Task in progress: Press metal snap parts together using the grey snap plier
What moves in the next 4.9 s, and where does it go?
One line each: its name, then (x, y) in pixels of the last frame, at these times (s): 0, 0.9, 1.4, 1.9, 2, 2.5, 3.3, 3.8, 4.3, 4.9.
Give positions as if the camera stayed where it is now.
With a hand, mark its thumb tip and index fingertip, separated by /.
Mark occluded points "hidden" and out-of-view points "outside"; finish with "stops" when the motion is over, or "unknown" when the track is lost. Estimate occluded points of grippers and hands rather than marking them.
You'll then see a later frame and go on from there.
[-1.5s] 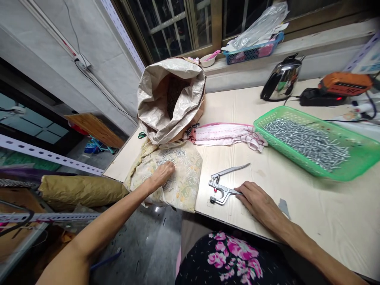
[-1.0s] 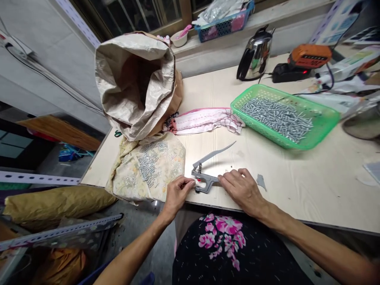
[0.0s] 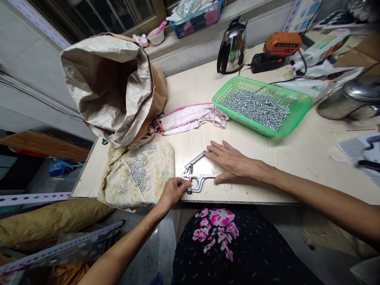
grey metal snap plier: (198, 175) (212, 173) (200, 178) (197, 178) (196, 179) (198, 177) (197, 177) (197, 175) (198, 176) (197, 181)
small metal snap part: hidden hidden hidden hidden hidden hidden hidden (177, 174) (186, 183) (187, 188)
left hand: (191, 181)/(189, 188) (210, 177)/(209, 175) (192, 172)/(189, 174) (183, 184)/(182, 189) (183, 176)/(183, 180) (158, 137)/(160, 136) (145, 163)/(147, 166) (174, 174)/(175, 175) (187, 183)/(185, 186) (193, 190)/(186, 192)
right hand: (215, 182)/(204, 154) (218, 175)/(220, 174) (216, 173)/(212, 159) (217, 157)/(216, 160) (215, 157)/(216, 160) (218, 157)/(216, 160) (218, 154)/(216, 157) (219, 152)/(217, 156) (218, 150)/(216, 154) (218, 154)/(215, 158)

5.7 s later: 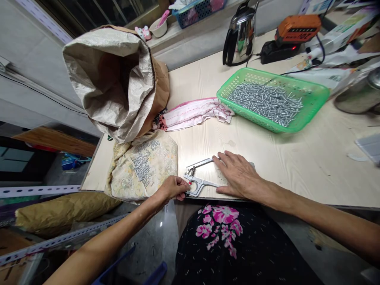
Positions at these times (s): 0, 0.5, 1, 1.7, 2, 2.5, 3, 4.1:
grey metal snap plier: (199, 180) (209, 176) (217, 159) (197, 163) (206, 164) (203, 166) (204, 164) (201, 167)
left hand: (195, 187)/(188, 189) (208, 187)/(208, 167) (216, 163)/(213, 161) (233, 180)/(230, 167) (204, 171)/(201, 168) (193, 178)/(194, 176) (207, 134)/(214, 124) (151, 151)/(154, 153)
right hand: (217, 188)/(213, 159) (217, 181)/(211, 164) (222, 160)/(221, 158) (218, 139)/(219, 140) (218, 149)/(217, 145) (217, 169)/(216, 166) (215, 169)/(215, 165) (216, 168)/(215, 168)

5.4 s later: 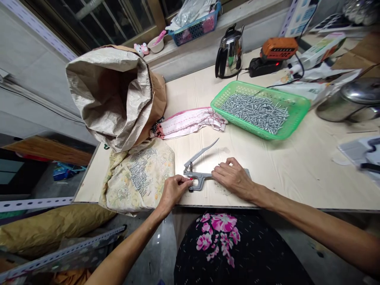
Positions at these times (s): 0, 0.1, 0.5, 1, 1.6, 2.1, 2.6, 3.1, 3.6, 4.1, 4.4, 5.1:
grey metal snap plier: (200, 174) (201, 174) (200, 177) (200, 178) (208, 174) (216, 172) (202, 173) (200, 169) (198, 177) stops
left hand: (192, 181)/(190, 184) (192, 182)/(190, 184) (195, 186)/(189, 194) (195, 188)/(189, 195) (210, 185)/(208, 169) (216, 177)/(214, 172) (203, 177)/(199, 166) (208, 185)/(206, 179) (186, 184)/(184, 187) (199, 119)/(201, 105) (152, 141)/(152, 145) (149, 155)/(152, 156)
right hand: (215, 172)/(217, 177) (216, 171)/(217, 177) (213, 178)/(216, 179) (215, 184)/(206, 157) (216, 181)/(212, 166) (220, 175)/(220, 172) (219, 167)/(214, 152) (214, 151)/(215, 152) stops

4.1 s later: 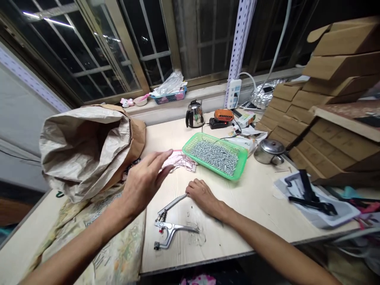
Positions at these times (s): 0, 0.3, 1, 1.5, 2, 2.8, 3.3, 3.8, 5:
grey metal snap plier: (171, 225) (173, 226) (170, 227) (171, 224) (170, 227) (172, 229) (185, 224) (168, 223) (169, 229)
left hand: (168, 169)/(170, 158) (125, 186)/(124, 190) (119, 201)/(122, 203) (156, 234)/(156, 239) (159, 242)/(157, 247) (164, 239)/(161, 235) (188, 229)/(184, 227) (189, 239)/(191, 232) (126, 188)/(127, 190)
right hand: (188, 194)/(189, 194) (188, 195)/(189, 196) (188, 195)/(188, 196) (189, 194)/(189, 196) (186, 214)/(185, 195) (189, 232)/(188, 217) (190, 225)/(190, 226) (189, 201)/(191, 202) (183, 228)/(187, 232)

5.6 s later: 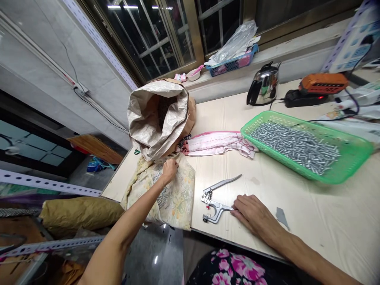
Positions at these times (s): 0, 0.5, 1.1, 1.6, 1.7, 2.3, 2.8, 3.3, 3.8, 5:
small metal snap part: hidden hidden (195, 180) (183, 183) (178, 183) (173, 188) (175, 193) (175, 189) (176, 190) (173, 193)
left hand: (177, 165)/(177, 166) (173, 171)/(175, 172) (194, 181)/(193, 179) (182, 185)/(184, 184) (177, 186)/(179, 183) (176, 189)/(177, 192) (176, 193)/(177, 198) (173, 189)/(174, 196) (176, 192)/(178, 189) (174, 195)/(175, 201)
right hand: (234, 208)/(236, 213) (233, 208)/(236, 213) (203, 184)/(202, 182) (183, 181)/(184, 185) (178, 180)/(179, 184) (173, 186)/(175, 187) (176, 188)/(177, 192) (174, 185)/(176, 190) (176, 188)/(172, 189) (172, 193)/(174, 193)

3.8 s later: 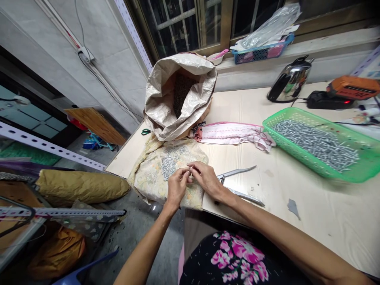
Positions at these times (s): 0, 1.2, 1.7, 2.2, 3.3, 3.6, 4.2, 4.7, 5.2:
grey metal snap plier: (230, 184) (230, 184) (230, 184) (230, 184) (237, 189) stops
small metal snap part: (190, 170) (189, 172) (186, 169) (183, 172) (221, 195) (221, 194) (220, 195) stops
left hand: (190, 172)/(192, 171) (191, 174)/(189, 180) (184, 168)/(186, 176) (184, 172)/(185, 176) (225, 195)/(217, 197) (227, 195)/(217, 197) (224, 198)/(215, 201) stops
right hand: (191, 169)/(187, 169) (190, 171)/(190, 173) (187, 164)/(188, 169) (187, 161)/(186, 157) (249, 195)/(249, 203) (247, 194)/(247, 201) (247, 195)/(245, 202) (248, 206)/(240, 170) (249, 199)/(250, 187)

